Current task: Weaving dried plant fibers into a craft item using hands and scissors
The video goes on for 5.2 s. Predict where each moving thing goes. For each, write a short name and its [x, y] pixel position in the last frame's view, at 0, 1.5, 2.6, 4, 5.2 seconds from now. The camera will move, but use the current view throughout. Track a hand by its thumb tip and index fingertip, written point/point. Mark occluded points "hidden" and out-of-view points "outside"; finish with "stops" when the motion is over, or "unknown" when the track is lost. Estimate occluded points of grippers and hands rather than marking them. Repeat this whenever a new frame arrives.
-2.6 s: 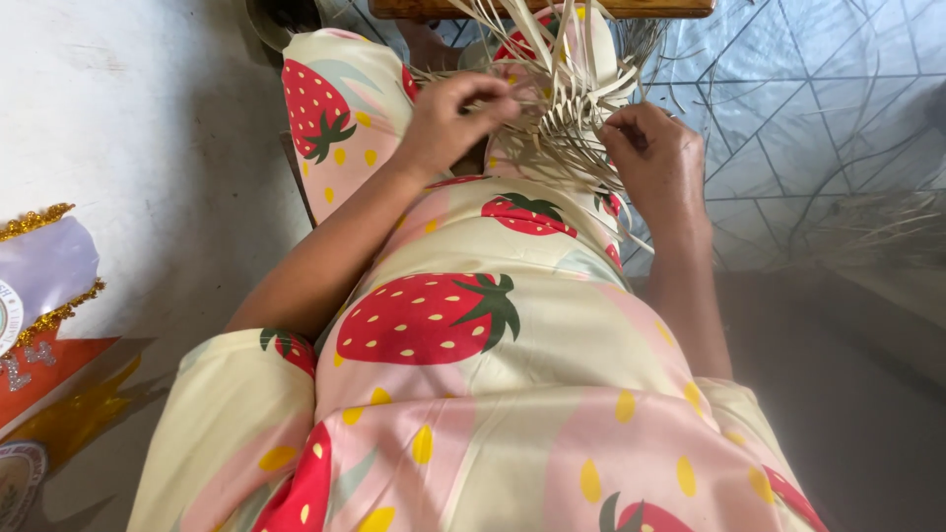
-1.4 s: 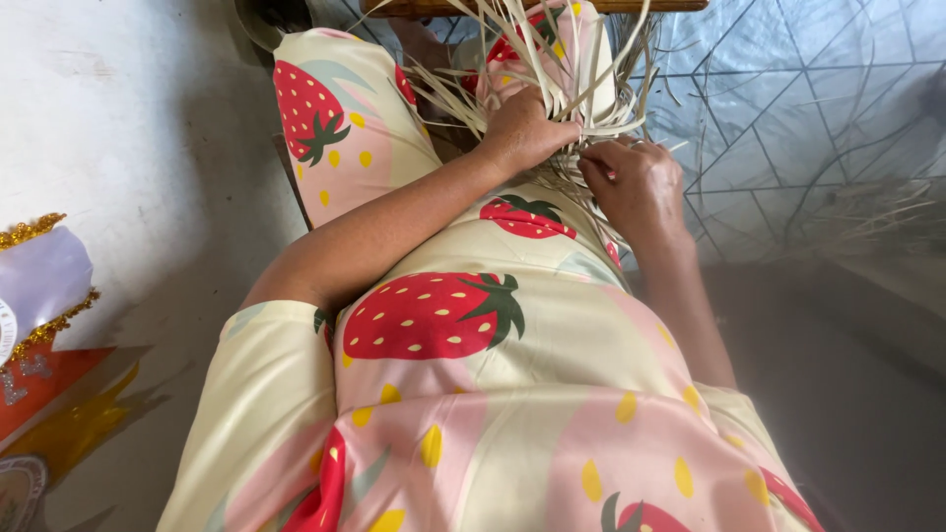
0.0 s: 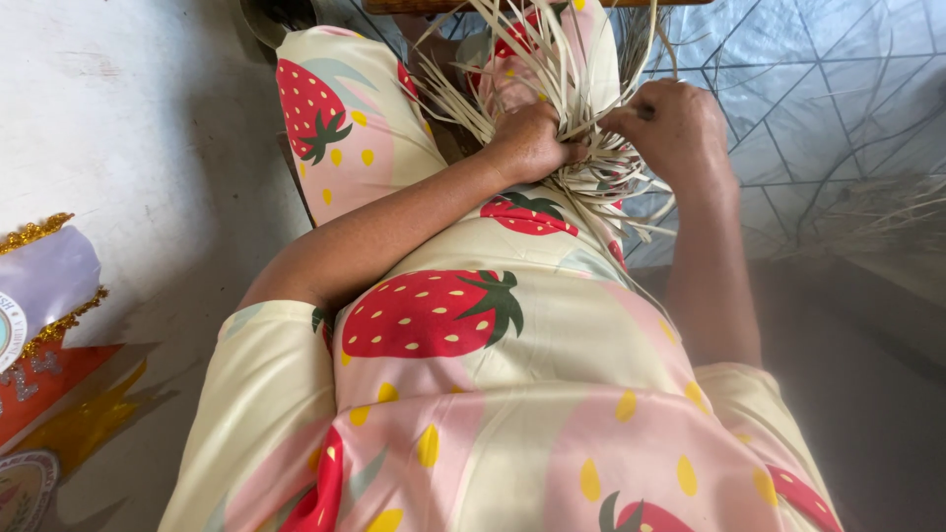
left hand: [584, 157]/[555, 147] [579, 153]/[570, 141] [591, 158]/[556, 153] [573, 161]/[553, 158] [595, 145]/[578, 139]
right hand: [608, 121]/[634, 125] [603, 158]/[601, 136] [582, 164]/[599, 158] [603, 159]/[601, 150] [614, 165]/[632, 157]

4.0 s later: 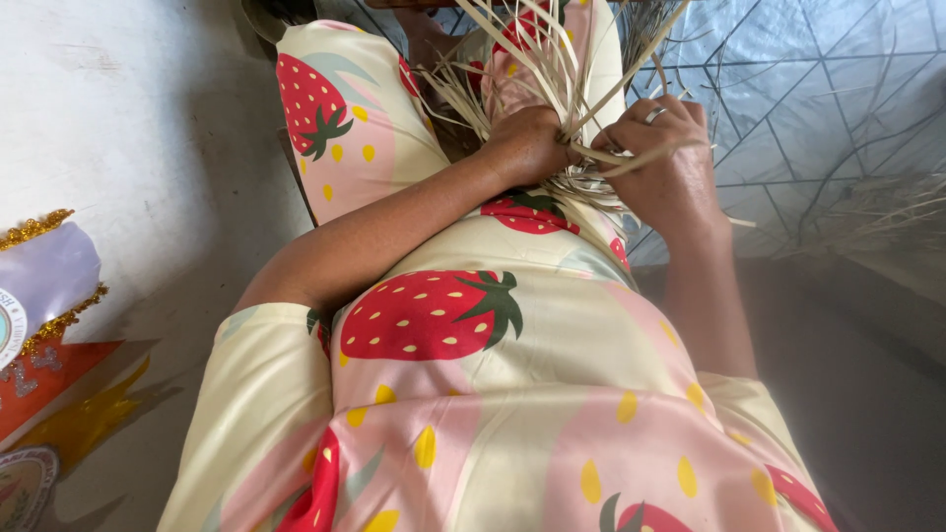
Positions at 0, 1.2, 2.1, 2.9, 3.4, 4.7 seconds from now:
woven dried fiber piece: [581, 157] [586, 154] [581, 117] [564, 135] [558, 126] [575, 139]
left hand: [571, 159]/[551, 155] [593, 142]/[576, 136] [579, 93]/[582, 96] [569, 89]/[572, 73] outside [589, 109]/[568, 89]
right hand: [602, 156]/[600, 147] [613, 162]/[630, 154] [562, 219]/[544, 197] [544, 165]/[571, 179] [541, 166]/[566, 186] [737, 234]/[789, 189]

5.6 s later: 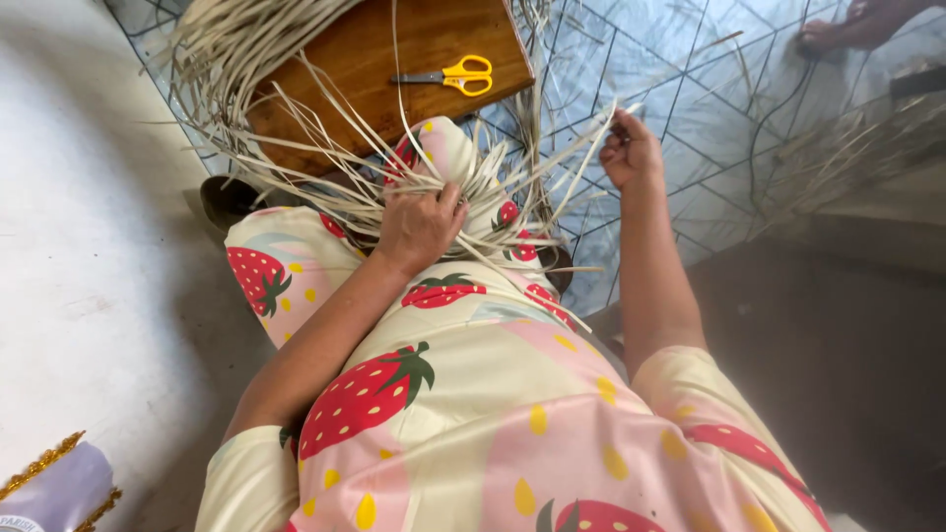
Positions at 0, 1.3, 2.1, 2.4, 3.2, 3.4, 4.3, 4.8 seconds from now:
woven dried fiber piece: [470, 204] [454, 214] [449, 214] [456, 214] [445, 195] [440, 221] [450, 200] [451, 194]
yellow-handled scissors: [449, 75] [470, 73] [491, 162] [467, 170] [443, 229] [442, 198] [527, 72] [484, 41]
single dried fiber strip: [599, 133] [411, 128] [398, 138] [408, 152] [384, 203] [387, 181] [370, 158] [307, 145]
left hand: [466, 207]/[450, 198] [419, 169]/[397, 125] [405, 171]/[392, 150] [417, 193]/[393, 161] [397, 239]/[398, 184] [385, 196]/[393, 221] [374, 177]/[387, 186] [315, 153]/[326, 138]
right hand: [624, 110]/[618, 114] [496, 80]/[490, 67] [521, 190]/[498, 157] [479, 190]/[465, 156] [464, 255]/[444, 211] [471, 224]/[447, 191] [522, 87]/[517, 27] [509, 57]/[515, 57]

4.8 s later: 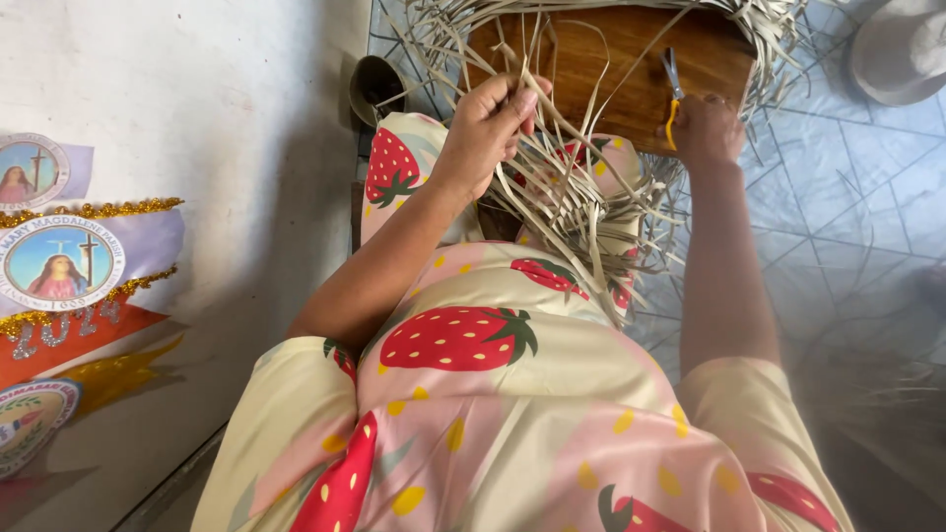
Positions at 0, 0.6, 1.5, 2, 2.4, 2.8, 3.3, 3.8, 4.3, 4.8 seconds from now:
single dried fiber strip: [529, 86] [611, 75] [711, 128] [618, 188] [717, 320] [729, 308] [737, 318] [732, 315] [720, 327] [723, 329]
left hand: [533, 97]/[548, 91] [498, 38]/[521, 43] [663, 203]/[698, 169] [577, 180]/[587, 168] [555, 216]/[547, 199] [556, 205]/[543, 200] [530, 234]/[522, 238] [359, 156]/[358, 163] [572, 210]/[549, 202] [560, 190]/[558, 179]
right hand: [680, 123]/[685, 127] [604, 169]/[624, 128] [741, 144]/[728, 120] [627, 193]/[623, 184] [614, 235]/[610, 224] [573, 245]/[570, 237] [576, 216]/[576, 207] [581, 213]/[581, 204] [575, 206]/[576, 195] [577, 202]/[576, 194]

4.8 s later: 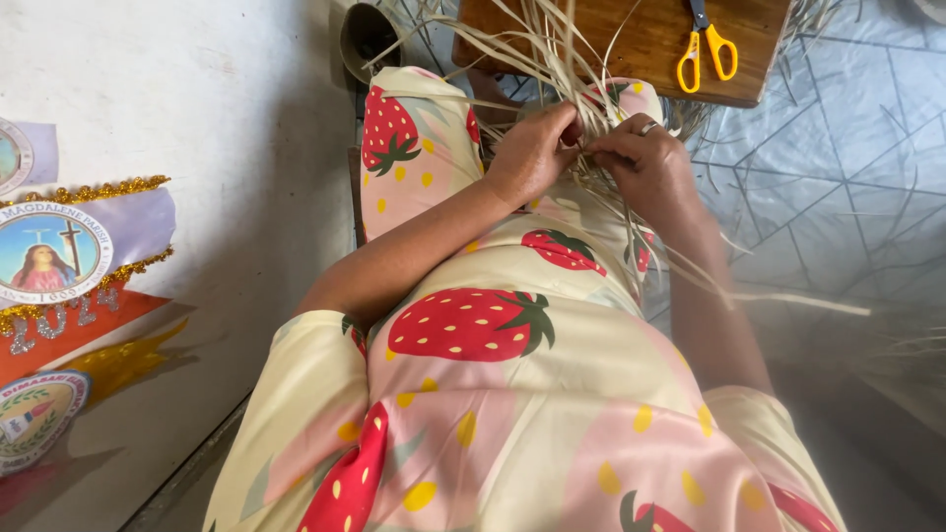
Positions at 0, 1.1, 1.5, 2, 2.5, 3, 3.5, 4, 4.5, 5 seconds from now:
woven dried fiber piece: [591, 145] [618, 162] [620, 163] [617, 163] [618, 159] [646, 134] [640, 157] [634, 158] [640, 162] [643, 164]
left hand: [578, 147]/[576, 135] [573, 161]/[562, 166] [580, 171]/[563, 174] [579, 163]/[568, 171] [581, 178]/[584, 183] [610, 149]/[612, 145] [610, 161]/[588, 165] [610, 173]/[617, 162] [611, 171]/[621, 151] [618, 171]/[615, 171]
right hand: [597, 160]/[596, 151] [641, 257]/[634, 249] [687, 145]/[689, 131] [622, 250]/[637, 244] [649, 158]/[649, 129] [660, 144]/[682, 129] [656, 175]/[662, 146] [641, 171]/[645, 137] [654, 165]/[669, 151] [664, 161]/[678, 147]

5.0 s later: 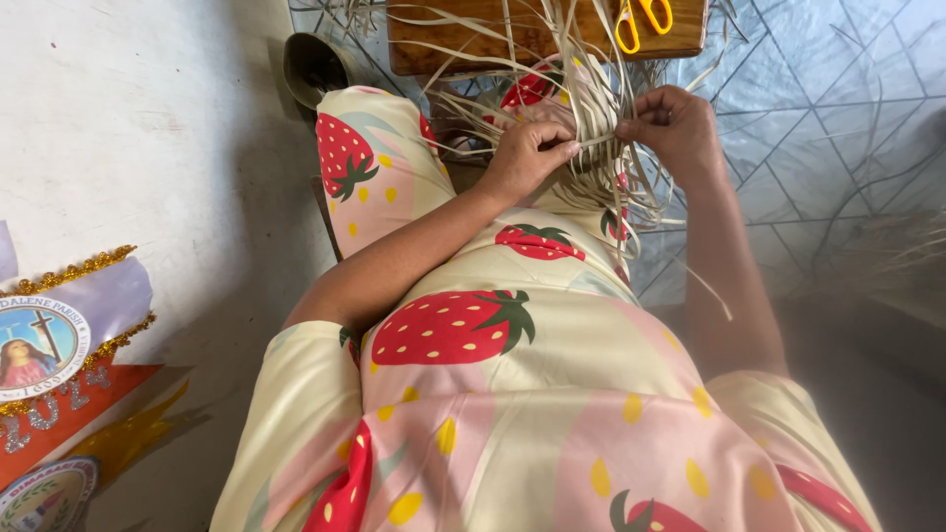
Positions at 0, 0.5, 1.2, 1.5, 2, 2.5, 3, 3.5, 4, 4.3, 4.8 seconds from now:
right hand: [622, 131]/[633, 114] [585, 138]/[592, 126] [579, 176]/[578, 175] [599, 172]/[605, 162] [594, 178]/[594, 175] [743, 153]/[736, 143] [607, 153]/[617, 144] [586, 154]/[592, 140] [596, 182]/[605, 174] [580, 191]/[585, 189] [586, 186]/[591, 178]

